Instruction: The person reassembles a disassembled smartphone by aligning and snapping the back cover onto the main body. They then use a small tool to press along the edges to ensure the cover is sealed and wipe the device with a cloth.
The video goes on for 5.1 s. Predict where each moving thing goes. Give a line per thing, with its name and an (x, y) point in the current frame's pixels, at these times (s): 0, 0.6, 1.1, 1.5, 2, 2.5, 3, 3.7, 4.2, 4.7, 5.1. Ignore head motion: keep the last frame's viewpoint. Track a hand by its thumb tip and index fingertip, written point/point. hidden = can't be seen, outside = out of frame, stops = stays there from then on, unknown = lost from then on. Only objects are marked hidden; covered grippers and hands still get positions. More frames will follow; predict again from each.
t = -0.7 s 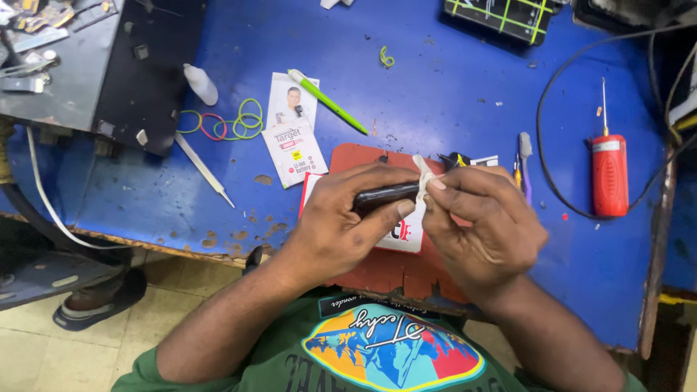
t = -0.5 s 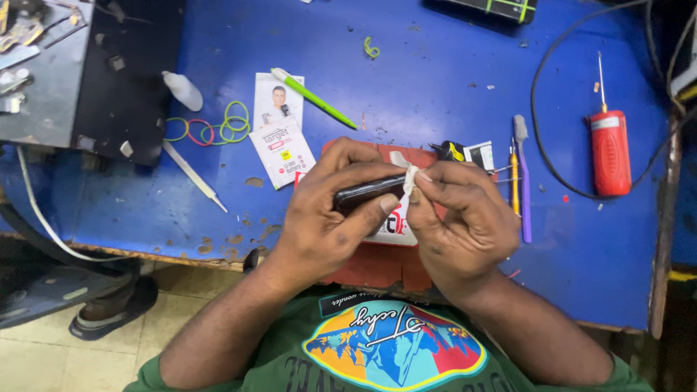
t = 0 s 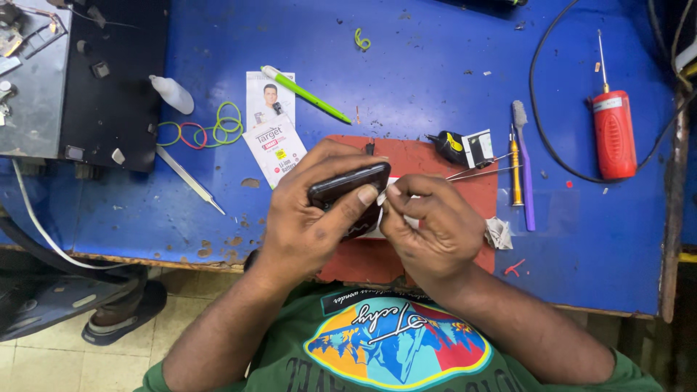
black smartphone: (351, 193) (307, 207) (325, 203) (370, 222) (386, 216) (394, 215) (401, 191) (410, 192) (388, 181) (378, 179) (377, 180)
small white wiping cloth: (383, 199) (403, 157) (416, 145) (412, 140) stops
left hand: (371, 191)/(376, 161) (262, 180)/(287, 154) (311, 188)/(322, 160) (385, 237)/(393, 158) (384, 237)/(382, 180) (382, 218)/(383, 196) (356, 215)/(349, 168) (355, 214)/(349, 177) (340, 204)/(323, 153) (332, 202)/(313, 150) (329, 201)/(313, 148)
right hand: (386, 196)/(395, 198) (409, 170)/(412, 160) (416, 170)/(425, 153) (388, 245)/(388, 200) (398, 237)/(402, 204) (403, 228)/(405, 197) (475, 190)/(484, 173) (486, 188)/(493, 175) (470, 167)/(475, 155) (459, 160)/(463, 151) (455, 164)/(460, 150)

